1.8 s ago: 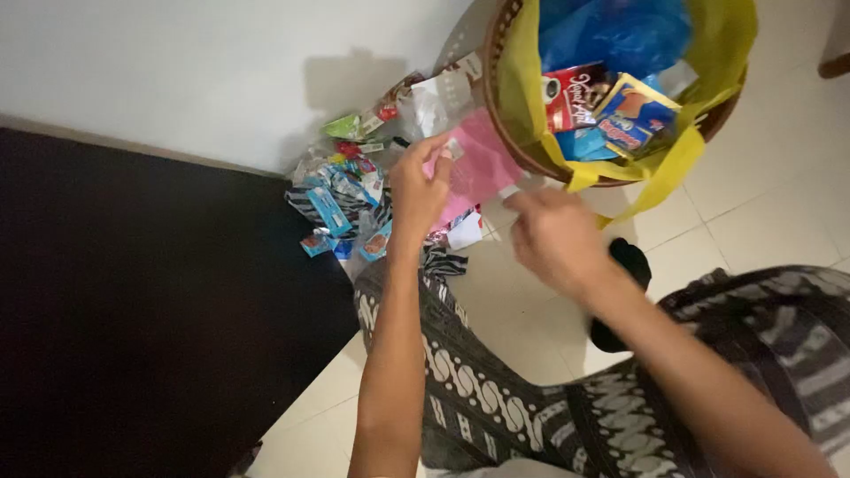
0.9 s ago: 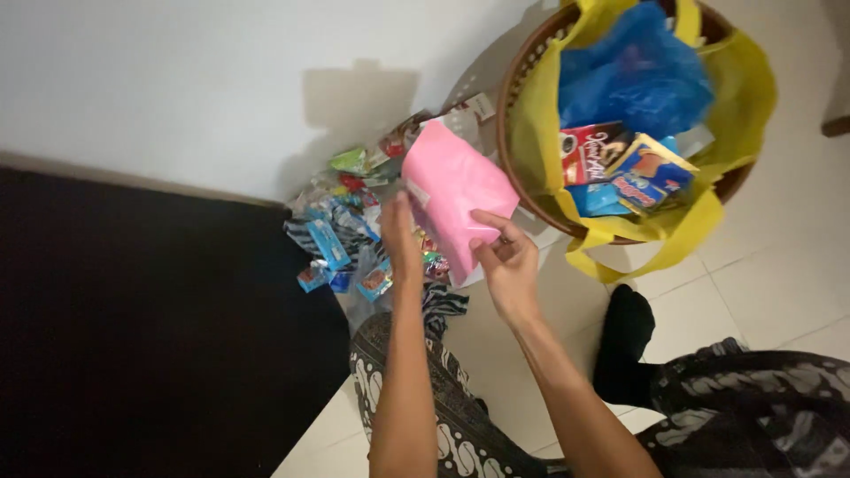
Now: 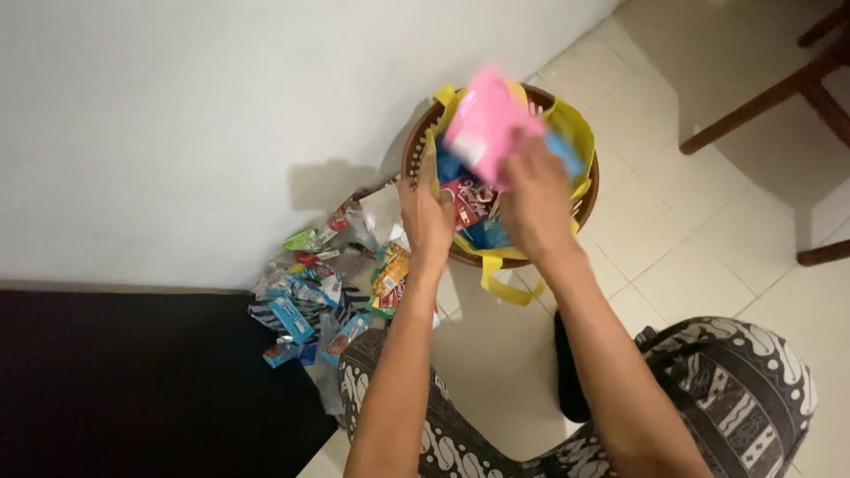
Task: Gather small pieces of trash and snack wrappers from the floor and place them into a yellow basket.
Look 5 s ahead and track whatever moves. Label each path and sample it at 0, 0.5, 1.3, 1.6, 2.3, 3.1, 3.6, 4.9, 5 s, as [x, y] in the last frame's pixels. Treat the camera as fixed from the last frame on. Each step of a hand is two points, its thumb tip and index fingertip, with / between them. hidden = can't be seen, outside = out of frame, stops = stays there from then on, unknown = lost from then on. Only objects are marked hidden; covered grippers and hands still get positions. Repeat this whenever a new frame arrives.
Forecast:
pink and blue plastic pouch: [491, 126] [489, 185] [519, 173] [519, 173] [519, 173] [519, 173] [504, 176] [472, 215] [485, 209]
blue cookie wrapper: [347, 337] [347, 337] [329, 349] [323, 354] [336, 355] [499, 243] hidden hidden hidden
left hand: [445, 189]/[426, 147] [423, 201]/[417, 172] [330, 293]/[324, 275] [315, 371]/[305, 357] [313, 363]/[309, 355] [438, 275]/[431, 243] [501, 230]/[503, 204] [479, 253]/[465, 212] [491, 246]/[469, 210]
right hand: [511, 189]/[509, 151] [466, 229]/[468, 198] [394, 298]/[379, 289] [351, 347]/[339, 335] [355, 352]/[342, 340] [534, 247]/[530, 242] [519, 216]/[531, 178] [477, 236]/[483, 208] [485, 217]/[495, 174]

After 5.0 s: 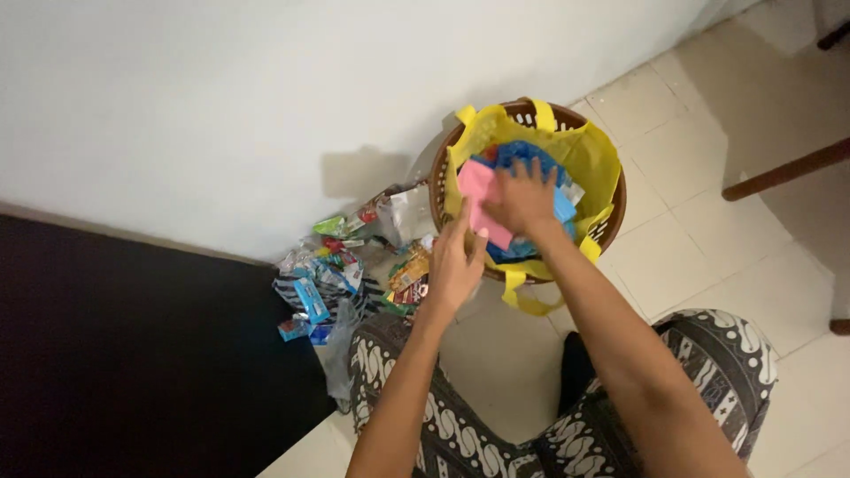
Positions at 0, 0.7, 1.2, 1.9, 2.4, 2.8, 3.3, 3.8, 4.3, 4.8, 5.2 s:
translucent plastic bag: [339, 352] [339, 352] [339, 352] [339, 353] [339, 344] [371, 338] [537, 166] [489, 172] [510, 177] stops
zebra-striped plastic bag: [393, 370] [393, 370] [393, 370] [393, 370] [393, 370] [393, 370] [393, 370] [393, 370] [393, 370] [400, 371] [397, 346]
left hand: [480, 232]/[464, 196] [477, 231]/[470, 205] [429, 257]/[427, 241] [371, 376]/[351, 368] [363, 358]/[372, 372] [377, 342]/[369, 332] [483, 232]/[456, 214] [496, 226]/[451, 213] [400, 291]/[393, 280] [392, 381]/[389, 386] [365, 359]/[354, 357]
right hand: [482, 209]/[497, 169] [528, 202]/[528, 169] [490, 240]/[494, 207] [392, 374]/[391, 344] [378, 369]/[373, 361] [388, 372]/[373, 315] [540, 218]/[540, 183] [499, 235]/[497, 193] [469, 311]/[455, 299] [402, 389]/[401, 382] [397, 345]/[395, 338]

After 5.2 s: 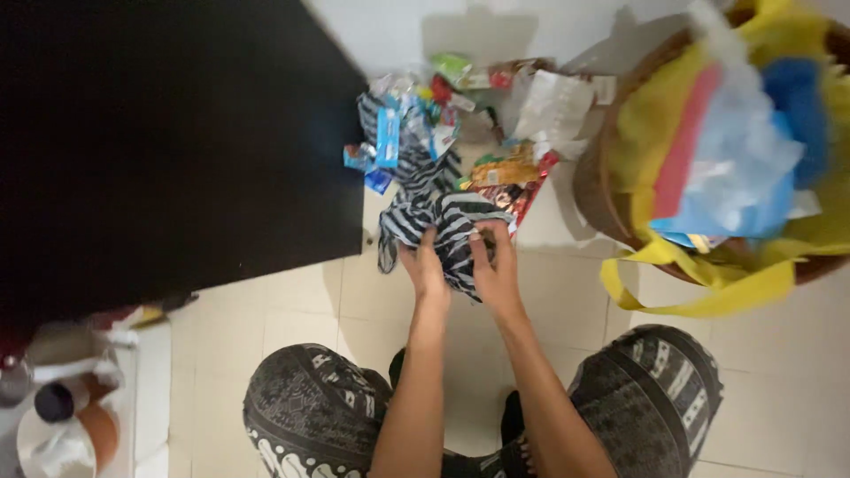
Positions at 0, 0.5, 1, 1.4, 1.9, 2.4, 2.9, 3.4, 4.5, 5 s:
zebra-striped plastic bag: [458, 236] outside [706, 117] [779, 175] stops
zebra-striped plastic bag: [402, 222] [402, 222] [402, 222] [402, 222] [400, 229] [415, 228] [543, 215] outside [835, 173] [806, 252]
left hand: [428, 229]/[413, 221] [719, 162]/[676, 110] [678, 149]/[664, 135] [627, 174]/[621, 162] [396, 260]/[372, 248] [411, 237]/[404, 242] [532, 233]/[537, 240] [823, 242]/outside [756, 206]/[771, 182] [578, 177]/[582, 164]
right hand: [473, 237]/[475, 229] outside [687, 177]/[682, 136] [780, 214]/[783, 204] [417, 240]/[421, 220] [415, 244]/[417, 241] [573, 226]/[583, 200] outside [761, 201]/[774, 174] [663, 238]/[666, 223]

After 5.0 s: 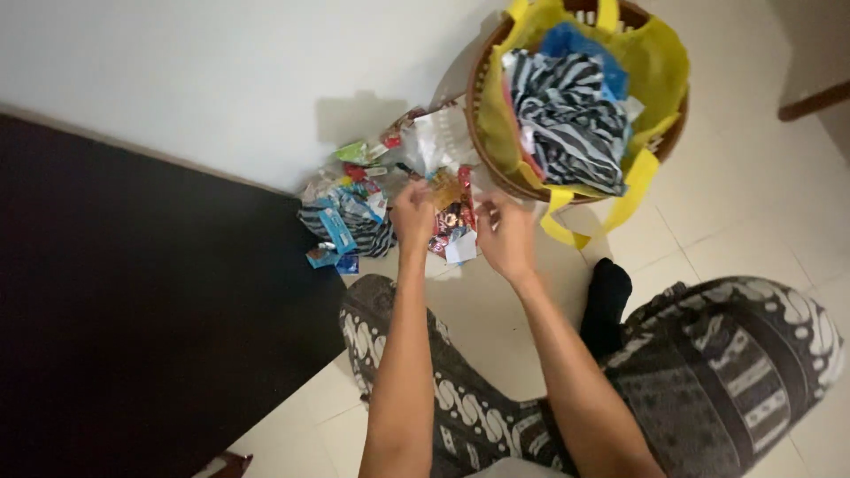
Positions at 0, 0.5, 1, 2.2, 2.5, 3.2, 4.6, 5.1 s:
pink and blue plastic pouch: [522, 139] [522, 139] [522, 139] [522, 139] [522, 139] [522, 139] [482, 169] [484, 190]
red and black coffee sachet: [452, 219] [430, 230] [425, 229] [570, 119] [559, 68] stops
orange SilverQueen wrapper: [445, 194] [445, 194] [445, 194] [445, 194] [438, 201] [420, 218] [557, 141] [531, 148]
left hand: [424, 193]/[423, 182] [438, 249]/[438, 241] [433, 247]/[432, 247] [524, 167]/[520, 132] [471, 165]/[463, 142] [430, 248]/[418, 225] [491, 186]/[483, 147] [474, 210]/[478, 167]
right hand: [483, 209]/[479, 198] [434, 248]/[444, 227] [445, 228]/[452, 228] [535, 162]/[534, 151] [545, 168]/[543, 155] [432, 216]/[442, 205] [510, 193]/[507, 169] [506, 197]/[498, 167]

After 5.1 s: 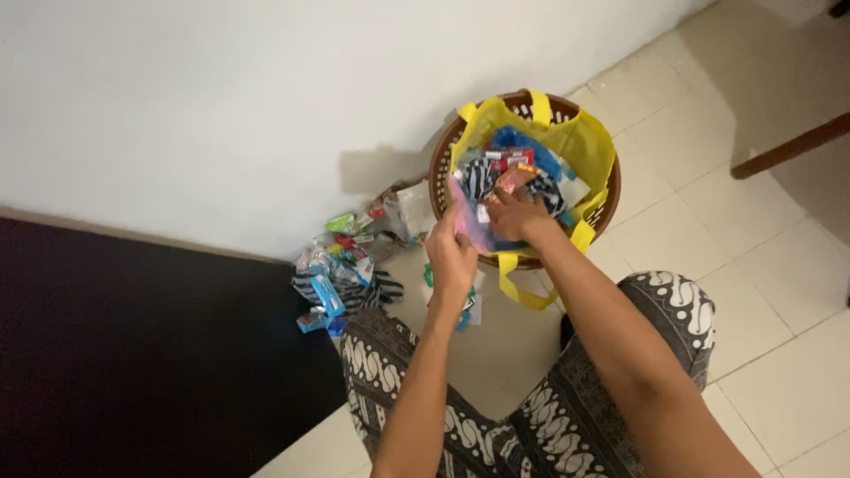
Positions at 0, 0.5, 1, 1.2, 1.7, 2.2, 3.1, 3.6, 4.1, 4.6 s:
pink and blue plastic pouch: [469, 219] [487, 185] stops
orange SilverQueen wrapper: [511, 183] [542, 133] stops
green snack pouch: [432, 278] [432, 278] [452, 258] [457, 260] [460, 256] [468, 182] [538, 169] [557, 168] stops
small blue foil wrapper: [465, 316] [465, 316] [465, 316] [465, 316] [465, 316] [465, 316] [465, 316] [478, 307] [476, 299] [463, 284]
left hand: [459, 234]/[458, 197] [465, 210]/[463, 195] [455, 267]/[439, 256] [451, 271]/[440, 250] [448, 264]/[443, 264] [461, 206]/[454, 198] [452, 206]/[451, 195] [463, 299]/[445, 292] [461, 291]/[452, 295] [455, 297]/[450, 292]
right hand: [491, 225]/[483, 201] [497, 185]/[502, 177] [462, 263]/[458, 252] [481, 295]/[469, 283] [485, 283]/[479, 270] [487, 244]/[476, 208] [521, 207]/[522, 183] [474, 248]/[465, 235] [484, 290]/[475, 279] [487, 284]/[481, 276]

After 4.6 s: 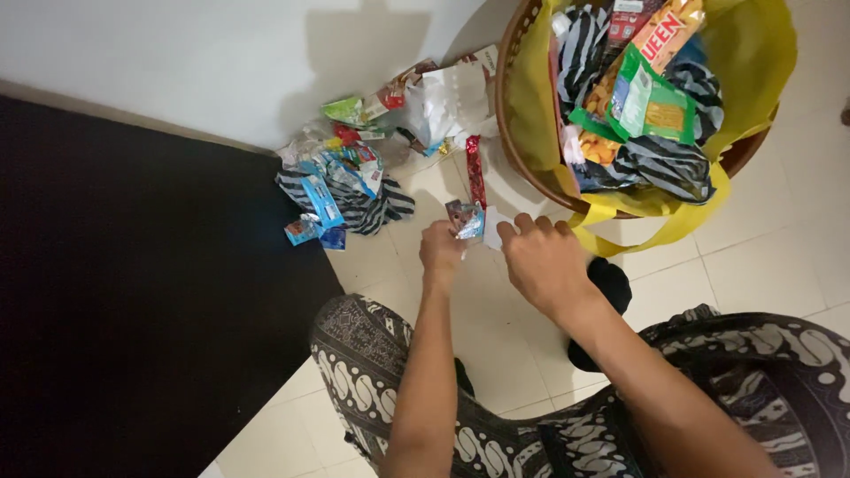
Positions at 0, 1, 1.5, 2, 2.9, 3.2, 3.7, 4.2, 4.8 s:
pink and blue plastic pouch: [563, 133] [556, 134] [580, 128] stops
blue cookie wrapper: hidden [579, 136] [595, 118] stops
small blue foil wrapper: [470, 224] hidden hidden [628, 160] stops
long red wrapper: [475, 173] [475, 173] [475, 173] [475, 173] [469, 202] [469, 210] [565, 154] [647, 84] [645, 80]
left hand: [461, 241]/[457, 234] [552, 151]/[547, 86] [590, 150]/[574, 118] [493, 161]/[490, 140] [468, 222]/[468, 220] [471, 214]/[470, 218] [584, 197]/[561, 164] [579, 177]/[580, 152] [522, 248]/[514, 234]
right hand: [517, 251]/[511, 238] [584, 183]/[591, 136] [614, 172]/[608, 134] [561, 232]/[551, 211] [479, 230]/[484, 225] [479, 235]/[483, 233] [619, 231]/[626, 221] [661, 183]/[658, 153] [544, 293]/[528, 256]

